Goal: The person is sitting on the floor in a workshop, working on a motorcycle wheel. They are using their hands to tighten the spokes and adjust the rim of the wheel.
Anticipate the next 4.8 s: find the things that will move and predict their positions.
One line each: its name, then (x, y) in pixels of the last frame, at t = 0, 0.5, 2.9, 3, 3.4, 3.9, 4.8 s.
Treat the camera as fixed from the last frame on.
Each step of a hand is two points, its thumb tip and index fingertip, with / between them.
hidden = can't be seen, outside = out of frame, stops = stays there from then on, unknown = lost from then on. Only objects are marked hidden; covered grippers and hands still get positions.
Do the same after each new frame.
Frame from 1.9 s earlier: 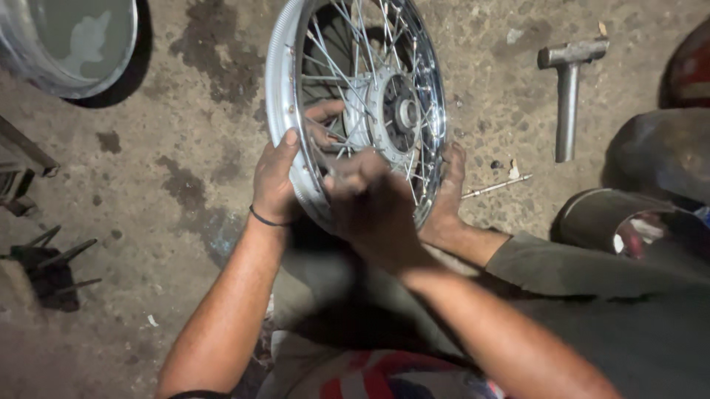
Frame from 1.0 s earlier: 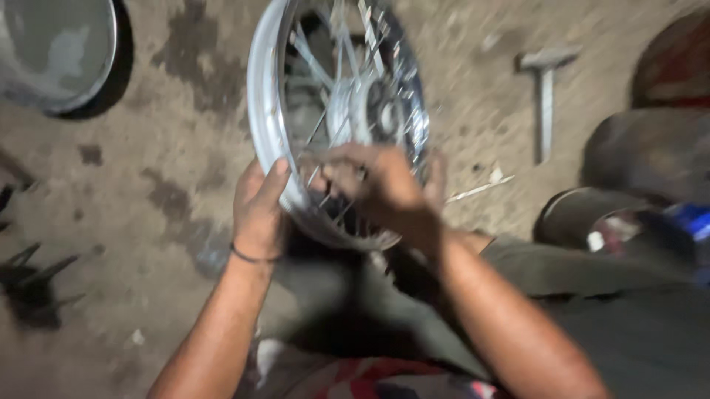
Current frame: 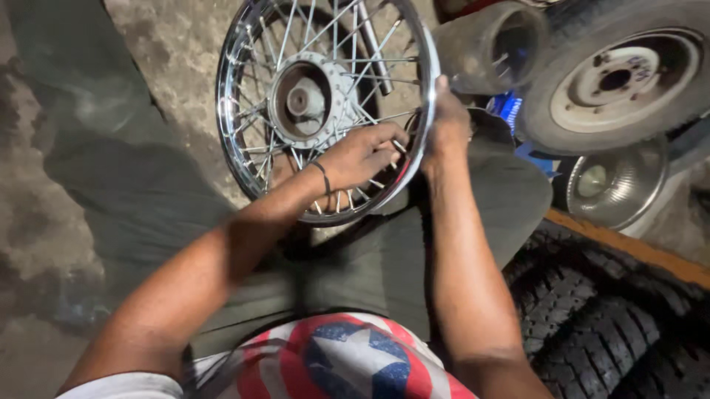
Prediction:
chrome spoked motorcycle wheel: (325, 102) (316, 98) (200, 102) (180, 105) (116, 92) (106, 85) (108, 91)
small metal spoke wrench: hidden hidden hidden hidden (70, 106) outside hidden
left hand: (393, 159)/(402, 147) (395, 152)/(396, 150) (170, 58)/(188, 56) (109, 74)/(133, 72) outside outside outside

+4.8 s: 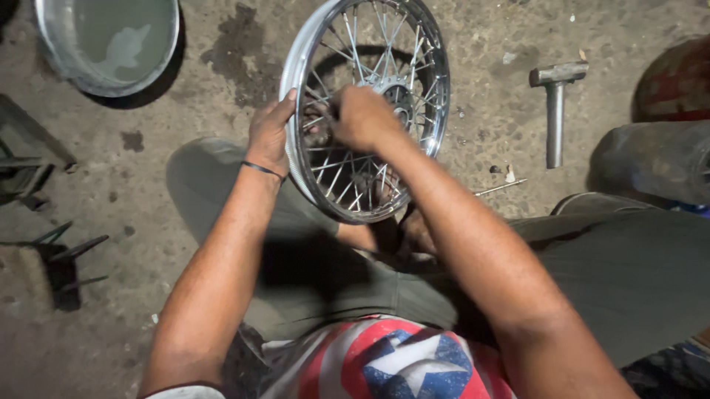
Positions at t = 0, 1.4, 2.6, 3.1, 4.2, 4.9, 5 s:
small metal spoke wrench: hidden hidden (313, 136) (335, 113) hidden hidden (328, 100)
left hand: (291, 93)/(305, 98) (297, 93)/(303, 89) (291, 88)/(307, 89) (306, 87)/(319, 89) stops
right hand: (323, 122)/(331, 121) (320, 71)/(323, 56) (325, 136)/(318, 116) (339, 118)/(346, 102) (325, 150)/(330, 130) (342, 137)/(351, 129) (338, 108)/(354, 93)

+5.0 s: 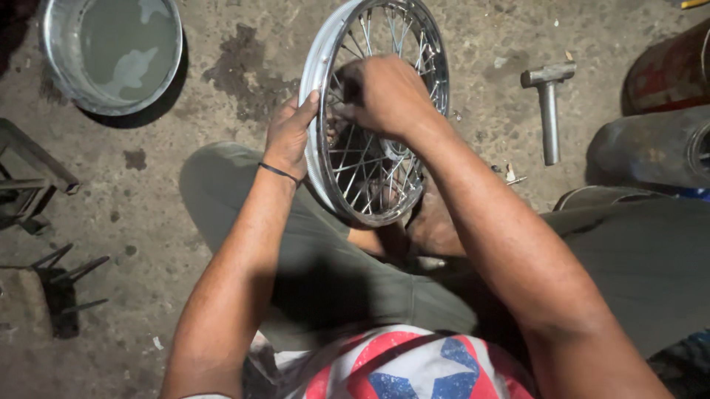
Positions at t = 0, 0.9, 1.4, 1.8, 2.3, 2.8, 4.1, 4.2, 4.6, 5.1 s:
small metal spoke wrench: (336, 102) (335, 123) (334, 134) (330, 143) (326, 154) (328, 154) (331, 123) (335, 119) (350, 130) (336, 120)
left hand: (316, 94)/(326, 93) (310, 93)/(320, 96) (311, 95)/(320, 100) (313, 95)/(322, 97) (303, 92)/(316, 95) (305, 89)/(320, 88) (309, 87)/(330, 93) (309, 84)/(328, 92) (308, 88)/(320, 108) (308, 100)/(320, 110)
right hand: (346, 109)/(361, 94) (339, 153)/(342, 135) (335, 151)/(339, 137) (336, 141)/(344, 129) (328, 162)/(317, 141) (324, 160)/(316, 135) (331, 133)/(323, 107) (328, 130)/(327, 98) (353, 135)/(348, 116) (342, 128)/(348, 119)

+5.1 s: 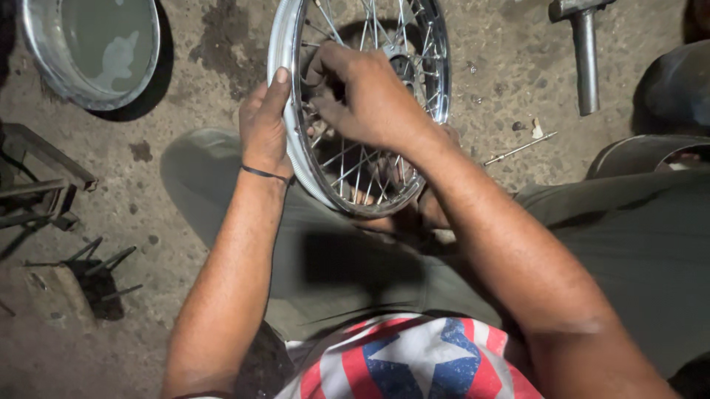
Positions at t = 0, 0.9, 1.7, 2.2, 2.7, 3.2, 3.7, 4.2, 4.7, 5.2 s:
small metal spoke wrench: (313, 93) hidden (311, 92) (315, 91) hidden hidden hidden hidden hidden (358, 125)
left hand: (281, 72)/(298, 82) (281, 67)/(299, 83) (279, 66)/(297, 86) (280, 70)/(301, 86) (279, 66)/(298, 86) (278, 62)/(294, 82) (279, 66)/(295, 88) (281, 66)/(295, 85) (285, 69)/(303, 78) (300, 72)/(312, 66)
right hand: (321, 101)/(326, 89) (329, 128)/(337, 121) (327, 102)/(329, 80) (326, 100)/(328, 71) (335, 109)/(333, 91) (335, 111)/(336, 96) (337, 130)/(332, 112) (334, 138)/(333, 123) (347, 118)/(352, 110) (360, 147)/(360, 136)

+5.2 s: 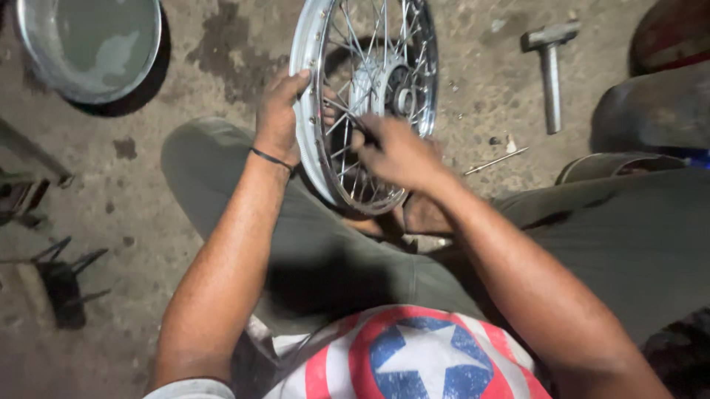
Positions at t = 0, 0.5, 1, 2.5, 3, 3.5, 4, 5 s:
chrome spoked motorcycle wheel: (364, 89) (362, 99) (354, 101) (353, 102) (354, 101) stops
small metal spoke wrench: (357, 124) (337, 152) (312, 116) (321, 133) (303, 136) (339, 90) hidden hidden
left hand: (306, 73)/(316, 69) (310, 59)/(315, 60) (278, 60)/(295, 70) (272, 65)/(288, 80) (274, 64)/(289, 79) (274, 61)/(300, 80) (281, 68)/(298, 88) (297, 93)/(318, 104)
right hand: (358, 145)/(358, 135) (329, 160)/(340, 154) (317, 120)/(302, 92) (324, 140)/(305, 124) (308, 145)/(300, 120) (342, 103)/(349, 98) (325, 104)/(333, 104) (364, 95)/(366, 100)

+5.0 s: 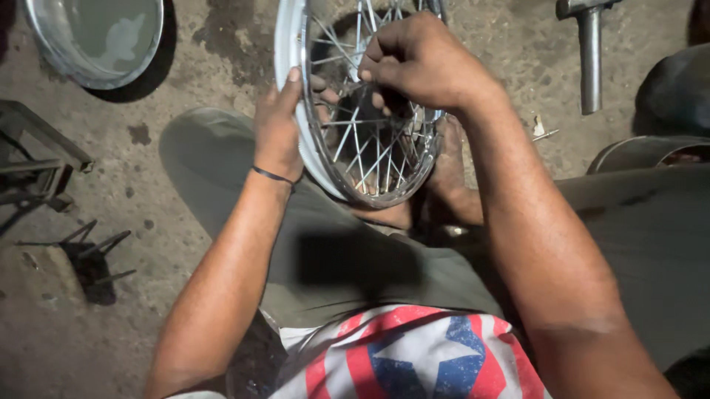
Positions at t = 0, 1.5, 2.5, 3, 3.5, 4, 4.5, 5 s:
chrome spoked motorcycle wheel: (361, 78) (376, 81) (378, 84) (376, 82) (383, 87) (359, 96) (364, 88) (363, 89)
small metal spoke wrench: hidden hidden hidden (350, 24) (339, 55) (328, 84) (317, 112) (348, 97)
left hand: (294, 75)/(319, 87) (332, 78)/(353, 87) (326, 78)/(345, 86) (322, 80)/(339, 87) (331, 88)/(349, 97) (293, 83)/(303, 67) (282, 70)/(304, 78) (289, 78)/(316, 82)
right hand: (367, 76)/(369, 81) (375, 38)/(386, 39) (361, 40)/(368, 39) (358, 31)/(363, 23) (361, 137)/(373, 152) (352, 104)/(352, 91) (322, 120)/(315, 98) (354, 98)/(358, 95)

